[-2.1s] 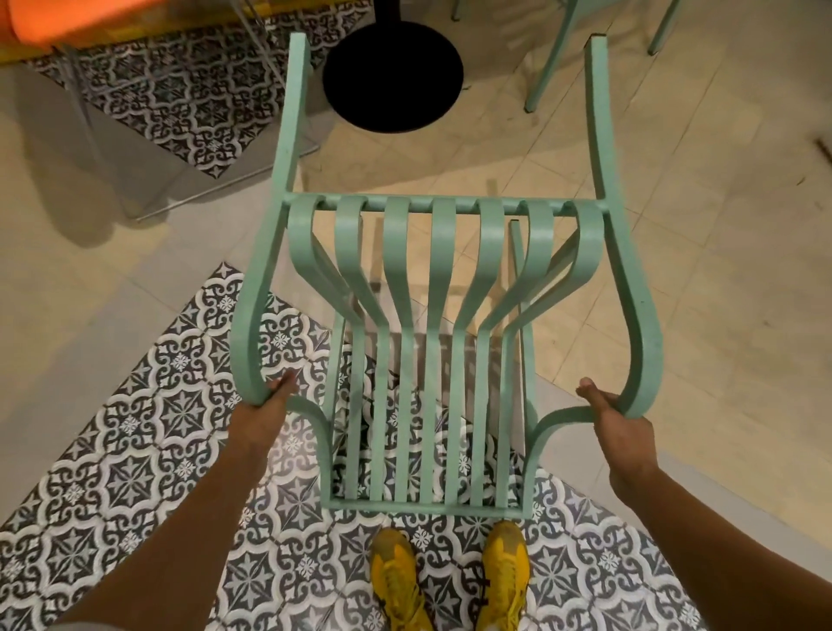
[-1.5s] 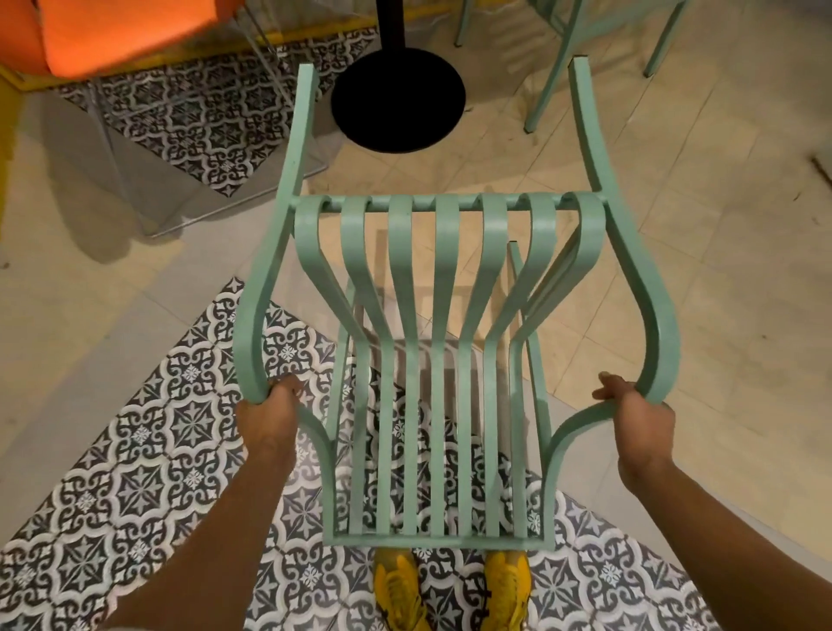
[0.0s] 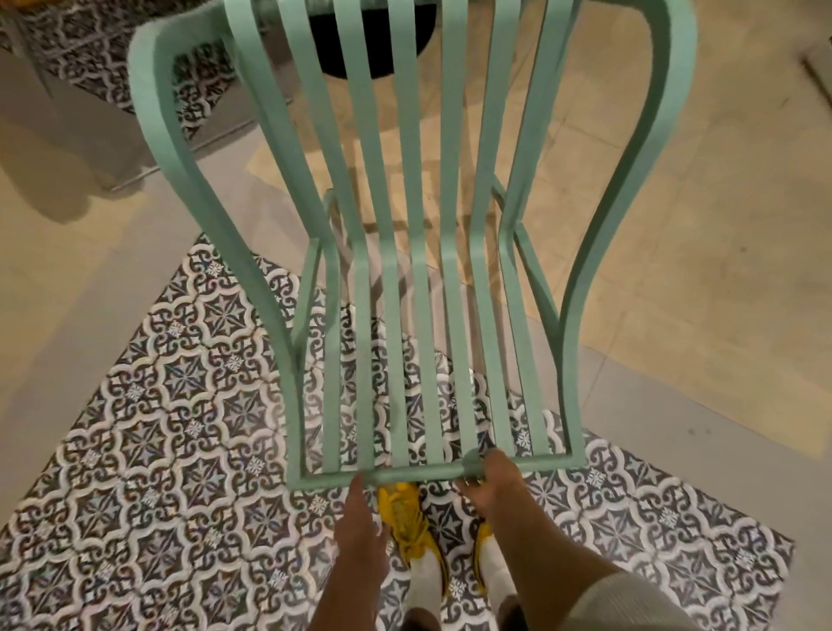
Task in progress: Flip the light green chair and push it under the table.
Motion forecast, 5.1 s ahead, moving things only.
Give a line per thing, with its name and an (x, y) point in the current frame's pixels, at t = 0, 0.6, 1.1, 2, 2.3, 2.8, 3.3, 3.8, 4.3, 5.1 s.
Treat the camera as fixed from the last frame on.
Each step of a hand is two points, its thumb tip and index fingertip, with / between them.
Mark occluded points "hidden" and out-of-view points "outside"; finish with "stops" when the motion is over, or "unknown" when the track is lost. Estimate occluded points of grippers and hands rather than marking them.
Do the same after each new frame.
light green slatted armchair: (419, 228) (418, 196) (420, 194) (408, 145) (428, 222) (466, 388) (493, 435) (502, 427) (462, 498) (518, 196)
left hand: (363, 484)/(371, 487) (367, 439)/(386, 443) (327, 522)/(333, 589) (316, 422)/(364, 326) (302, 481)/(369, 384) outside/(386, 538) outside/(387, 569) outside/(304, 574) outside (450, 341)/(328, 424)
right hand: (482, 454)/(477, 454) (499, 419)/(493, 433) (546, 486)/(546, 505) (609, 401)/(543, 323) (646, 460)/(548, 352) outside/(603, 515) outside/(681, 596) outside/(743, 594) outside/(756, 628) (693, 296)/(793, 344)

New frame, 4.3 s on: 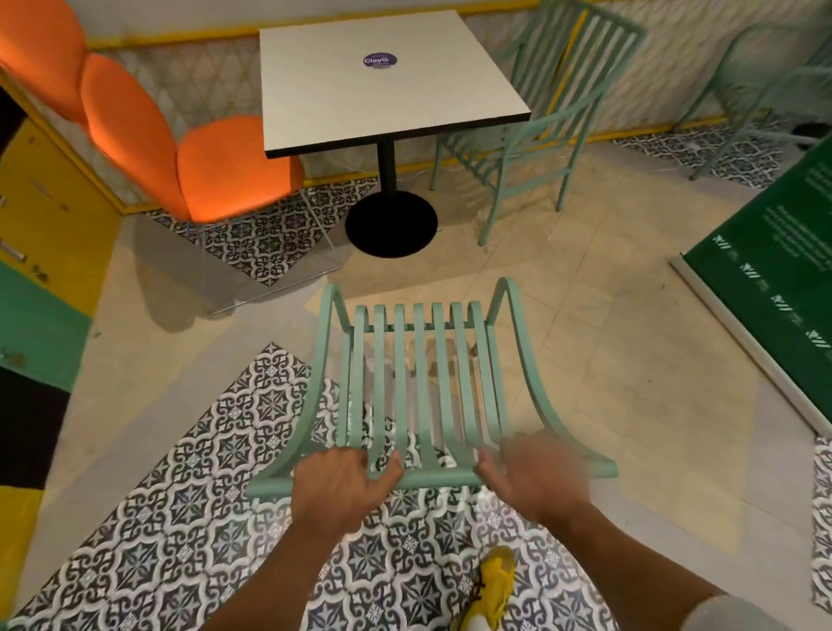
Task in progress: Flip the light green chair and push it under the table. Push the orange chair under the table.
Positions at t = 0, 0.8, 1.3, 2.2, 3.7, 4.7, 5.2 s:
light green slatted armchair: (422, 406) (432, 357) (438, 320) (427, 258) (282, 156) stops
left hand: (400, 452)/(355, 480) (422, 371)/(382, 406) (436, 316)/(399, 350) (426, 237)/(393, 271) (288, 179)/(287, 191) outside outside
right hand: (479, 446)/(515, 472) (491, 366)/(528, 385) (496, 309)/(534, 324) (477, 227)/(505, 244) (363, 179)/(369, 188) outside/(26, 23) outside

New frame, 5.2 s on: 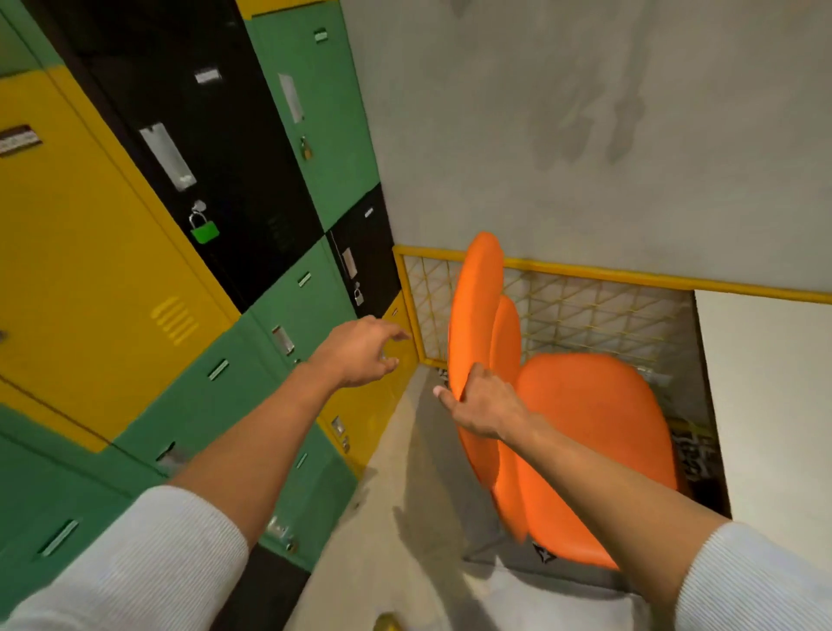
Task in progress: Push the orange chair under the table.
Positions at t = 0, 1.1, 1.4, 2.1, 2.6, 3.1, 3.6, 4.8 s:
orange padded chair: (526, 423) (541, 415) (538, 416) (536, 402) (562, 378) (570, 374) (597, 374) (689, 513)
left hand: (400, 359)/(409, 331) (470, 267)/(476, 277) (483, 258)/(474, 266) (493, 248)/(489, 254) (520, 228)/(522, 236) (536, 225)/(530, 232) (557, 224)/(558, 233) (466, 369)/(473, 386)
right hand: (438, 386)/(476, 373) (441, 319)/(454, 347) (465, 313)/(465, 341) (484, 319)/(461, 340) (503, 278)/(486, 304) (510, 286)/(490, 296) (535, 286)/(514, 302) (426, 472)/(428, 484)

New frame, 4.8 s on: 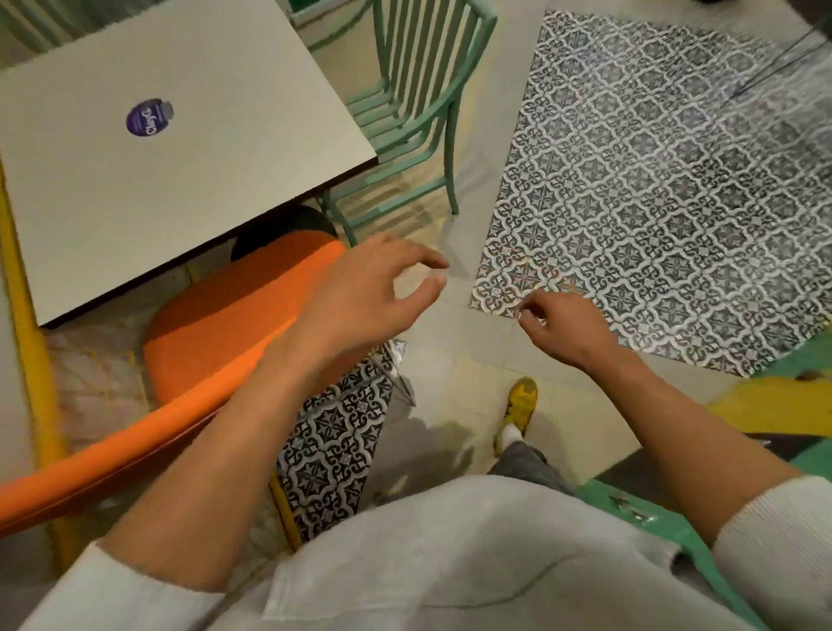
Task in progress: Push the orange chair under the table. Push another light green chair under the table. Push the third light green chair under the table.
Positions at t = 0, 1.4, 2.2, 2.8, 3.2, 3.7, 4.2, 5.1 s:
light green slatted armchair: (406, 114) (406, 114) (396, 61) (395, 80) (385, 84) (386, 78) (368, 56) (368, 56)
left hand: (444, 272)/(448, 264) outside outside outside/(472, 6) outside/(458, 17) outside/(461, 4) outside outside
right hand: (522, 313)/(523, 311) outside outside outside outside outside outside outside

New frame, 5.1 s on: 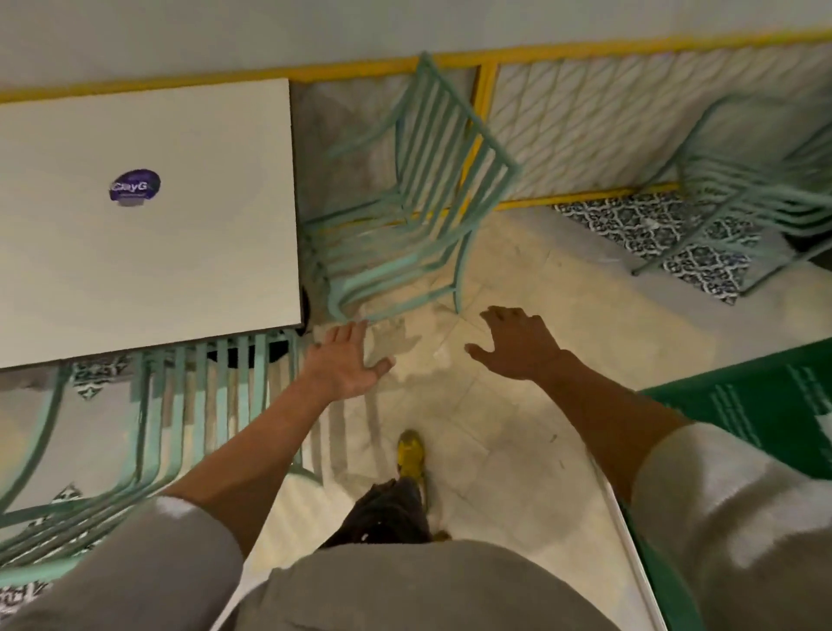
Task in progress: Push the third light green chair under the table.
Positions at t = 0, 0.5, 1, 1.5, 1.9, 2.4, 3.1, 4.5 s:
light green slatted armchair: (403, 221) (403, 221) (403, 221) (403, 221) (404, 208) (395, 213) (404, 213) (386, 219)
left hand: (391, 358)/(363, 318) (449, 209)/(413, 189) (503, 143)/(453, 152) (504, 111)/(464, 129) (493, 115)/(468, 145) (490, 104)/(479, 144) (486, 119)/(483, 160) (457, 118)/(459, 157)
right hand: (468, 345)/(487, 314) (484, 190)/(490, 157) (503, 115)/(490, 96) (481, 82)/(471, 79) (455, 77)/(449, 82) (446, 84)/(454, 87) (465, 93)/(475, 94) (438, 93)/(439, 100)

